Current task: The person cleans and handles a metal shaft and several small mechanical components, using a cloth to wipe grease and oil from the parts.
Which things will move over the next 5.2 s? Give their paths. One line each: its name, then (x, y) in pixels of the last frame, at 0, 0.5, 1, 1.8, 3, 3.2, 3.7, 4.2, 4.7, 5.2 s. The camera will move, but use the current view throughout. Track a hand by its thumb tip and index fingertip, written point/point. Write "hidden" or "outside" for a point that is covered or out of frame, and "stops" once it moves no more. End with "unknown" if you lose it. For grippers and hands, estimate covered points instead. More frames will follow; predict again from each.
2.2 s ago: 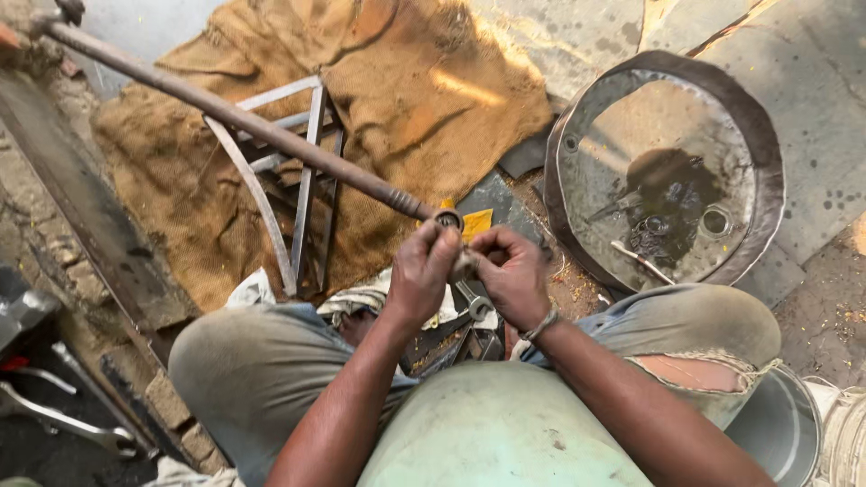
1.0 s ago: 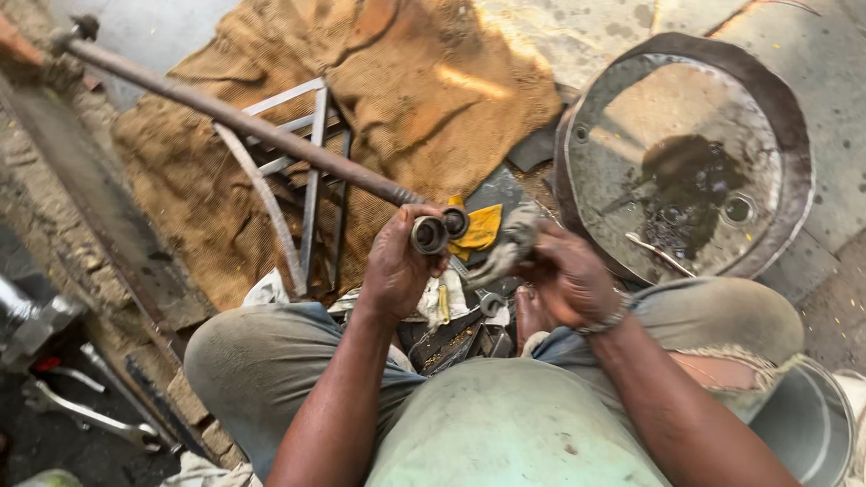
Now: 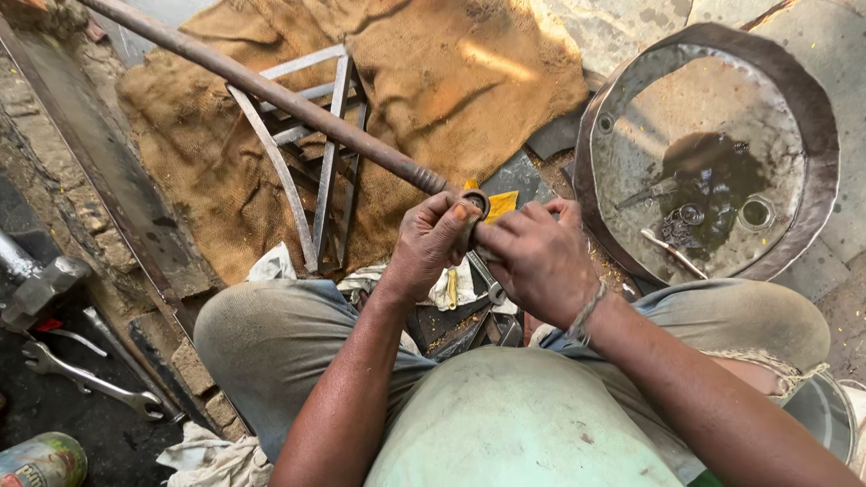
small round metal socket cup: (464, 233) (480, 225) (444, 198) (442, 221) (420, 192) (423, 194) (437, 213) (441, 222) (425, 215) hidden
greasy grey rag: (480, 249) (491, 275) (545, 230) (492, 280) hidden hidden hidden hidden hidden (517, 205)
left hand: (464, 208)/(477, 218) (485, 239)/(488, 204) (415, 177)/(453, 178) (432, 191)/(457, 204) (397, 182)/(413, 164) (400, 182)/(414, 164) (412, 174)/(452, 198) (424, 180)/(460, 213) (401, 174)/(446, 211) (475, 228)/(469, 240)
right hand: (482, 256)/(478, 234) (509, 247)/(486, 240) (562, 220)/(558, 208) (485, 257)/(449, 235) (455, 249)/(418, 189) (466, 240)/(426, 191) (472, 228)/(451, 213) (478, 238)/(447, 222) (513, 312)/(455, 226) (514, 211)/(519, 141)

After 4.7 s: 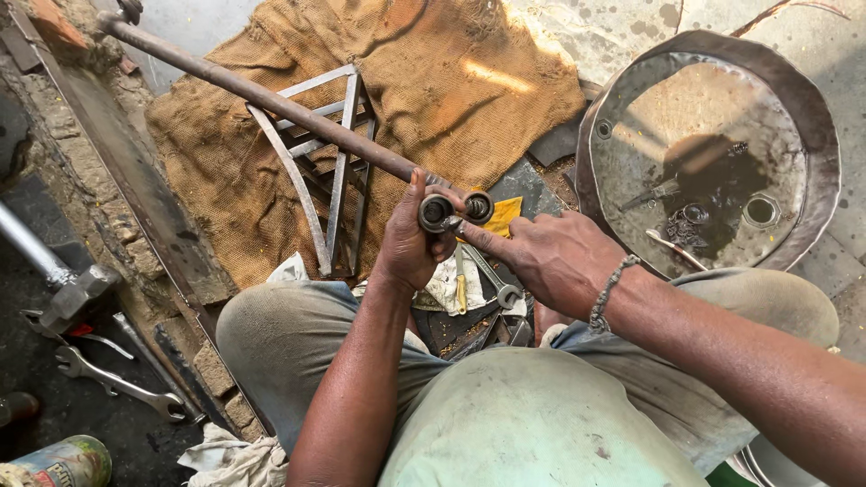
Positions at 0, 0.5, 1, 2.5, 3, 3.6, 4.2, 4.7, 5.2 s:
small round metal socket cup: (434, 212) hidden hidden (463, 244) (469, 242) (470, 218) (485, 236) (486, 232) (484, 240)
greasy grey rag: hidden (523, 200) (517, 218) (496, 208) (505, 219) (556, 210) (521, 219) (531, 234) (505, 229)
left hand: (411, 174)/(455, 208) (483, 226)/(477, 238) (462, 205)/(448, 206) (462, 215)/(461, 213) (473, 206)/(482, 223) (452, 189)/(479, 197) (484, 210)/(502, 209) (475, 197)/(497, 221) (473, 206)/(489, 238)
right hand: (521, 306)/(463, 223) (520, 207)/(523, 138) (533, 204)/(537, 150) (513, 231)/(506, 244) (509, 223)/(504, 200) (554, 189)/(565, 175) (548, 211)/(531, 205) (543, 216)/(542, 205) (495, 256)/(481, 233)

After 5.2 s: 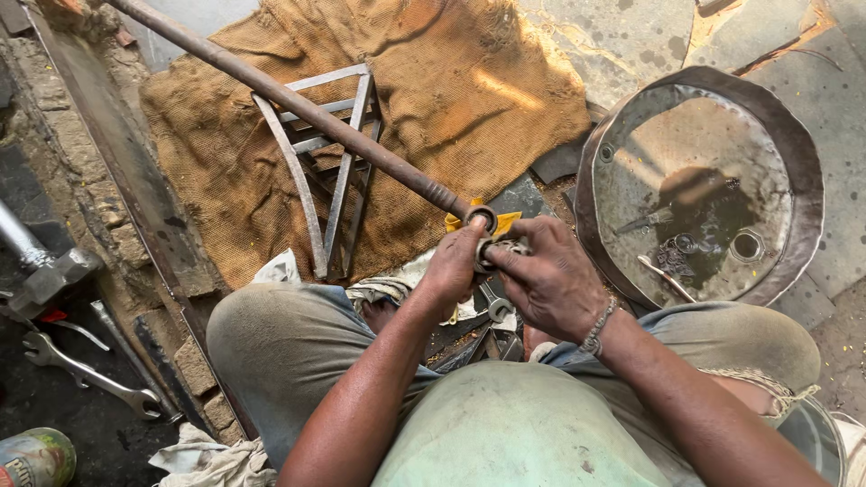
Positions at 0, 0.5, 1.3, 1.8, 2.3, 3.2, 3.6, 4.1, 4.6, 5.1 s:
small round metal socket cup: (486, 254) (478, 258) (472, 214) (463, 221) (467, 245) (463, 225) (462, 234) (466, 229) (471, 241) (484, 240)
greasy grey rag: (511, 248) (493, 258) (538, 263) (492, 239) (477, 258) (523, 266) (484, 236) (514, 273) (490, 248) (511, 240)
left hand: (478, 220)/(491, 253) (475, 228)/(483, 248) (450, 208)/(469, 184) (435, 199)/(474, 202) (459, 222)/(473, 221) (436, 194)/(475, 209) (442, 196)/(475, 220) (445, 196)/(474, 216) (466, 204)/(475, 234) (484, 220)/(487, 228)
right hand: (500, 273)/(488, 250) (490, 283)/(481, 262) (550, 250)/(513, 230) (498, 257)/(488, 231) (476, 263)/(459, 264) (532, 242)/(512, 224) (487, 267)/(466, 236) (513, 252)/(496, 241) (478, 248)/(484, 237) (488, 225)/(502, 235)

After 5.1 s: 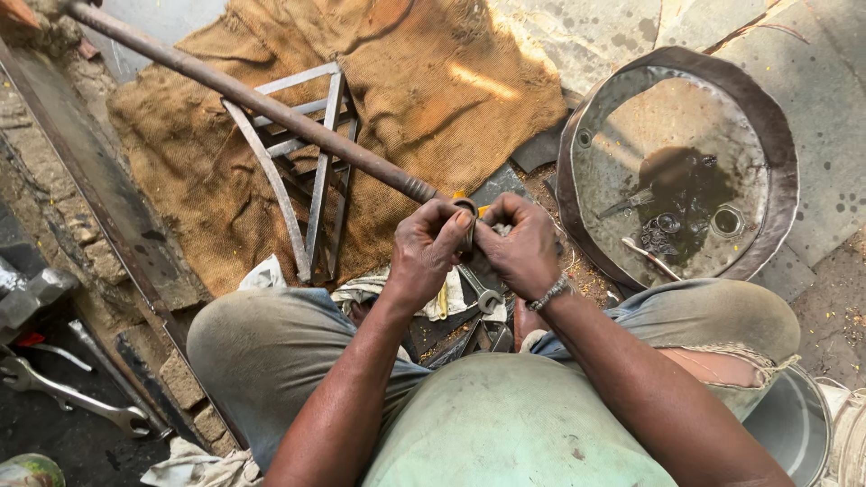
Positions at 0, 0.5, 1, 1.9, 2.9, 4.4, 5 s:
small round metal socket cup: (467, 234) (443, 216) (455, 227) (460, 235) (426, 189) (420, 182) hidden
greasy grey rag: (495, 233) (494, 242) (470, 236) (465, 256) (536, 220) (539, 236) (539, 236)
yellow cloth: (482, 211) (482, 211) (482, 211) (482, 211) (482, 211) (471, 83) (404, 203)
left hand: (466, 215)/(470, 223) (413, 189)/(443, 204) (438, 198)/(461, 218) (456, 213)/(458, 211) (404, 192)/(418, 166) (397, 173)/(415, 163) (409, 195)/(448, 216)
right hand: (471, 219)/(485, 228) (491, 221)/(506, 216) (470, 239)/(472, 224) (475, 259)/(465, 233) (531, 213)/(531, 199) (534, 171)/(539, 149) (465, 256)/(446, 228)

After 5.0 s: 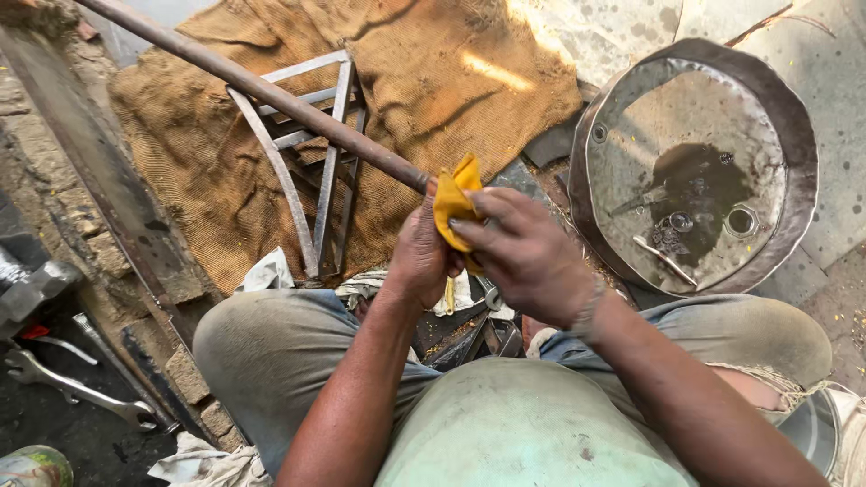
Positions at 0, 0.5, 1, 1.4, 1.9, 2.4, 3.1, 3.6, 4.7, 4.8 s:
small round metal socket cup: hidden hidden (466, 220) (476, 227) (490, 236) (471, 242) (495, 231) (523, 221) (695, 285) (711, 286)
yellow cloth: (457, 203) (455, 231) (561, 264) (476, 246) (543, 286) (510, 270) (550, 263) (556, 269) (346, 242) (352, 237)
left hand: (426, 188)/(464, 210) (447, 215)/(442, 220) (444, 207)/(473, 201) (458, 212)/(464, 229) (516, 260)/(524, 214) (484, 224)/(484, 233) (506, 254)/(494, 189) (538, 280)/(513, 217) (331, 232)/(341, 210) (333, 228)/(341, 207)
right hand: (484, 251)/(465, 223) (466, 256)/(460, 244) (590, 229)/(545, 220) (486, 277)/(473, 253) (536, 241)/(502, 236) (502, 270)/(495, 255) (527, 254)/(527, 215) (550, 233)/(541, 196) (745, 268)/(733, 267) (758, 269)/(748, 267)

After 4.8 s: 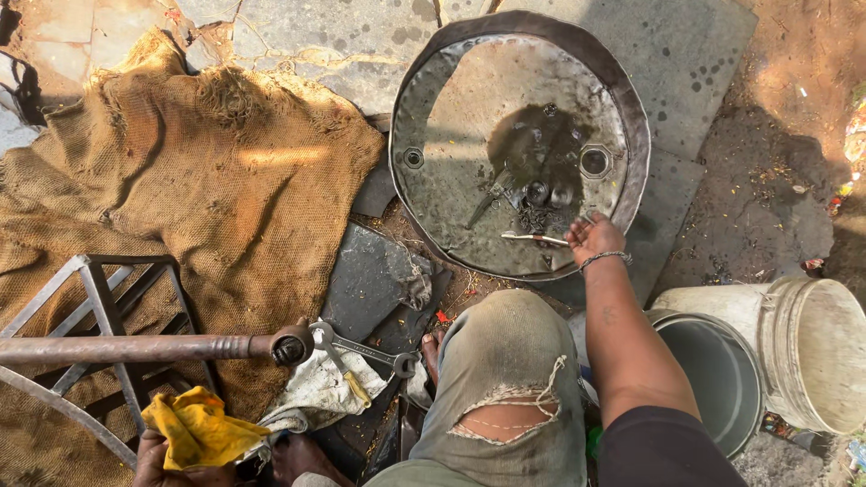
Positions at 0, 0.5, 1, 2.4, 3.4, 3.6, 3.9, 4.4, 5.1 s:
small round metal socket cup: (585, 221) (573, 151) stops
greasy grey rag: (413, 281) (413, 281) (413, 281) hidden (401, 267) (394, 257) (380, 270) (403, 296) (408, 301)
yellow cloth: (200, 429) (198, 411) (200, 399) (263, 368) stops
yellow-handled screwdriver: (353, 383) (353, 383) (353, 383) (353, 383) (339, 356) (335, 360) (319, 355) (323, 353) (329, 353)
left hand: (169, 441)/(171, 408) (157, 424)/(163, 395) (152, 420)/(155, 388) (244, 378)/(235, 374) (315, 371)/(302, 360) (315, 373)/(303, 357) (319, 378)/(314, 360) (326, 382)/(318, 365) (322, 375)/(316, 360)
right hand: (594, 207)/(586, 208) (611, 203)/(604, 203) (592, 125)/(586, 137) (288, 302)/(286, 287) (401, 276)/(402, 263) (396, 274)/(400, 263) (373, 237)/(378, 233) (403, 283)/(404, 269) (409, 298)/(410, 285)

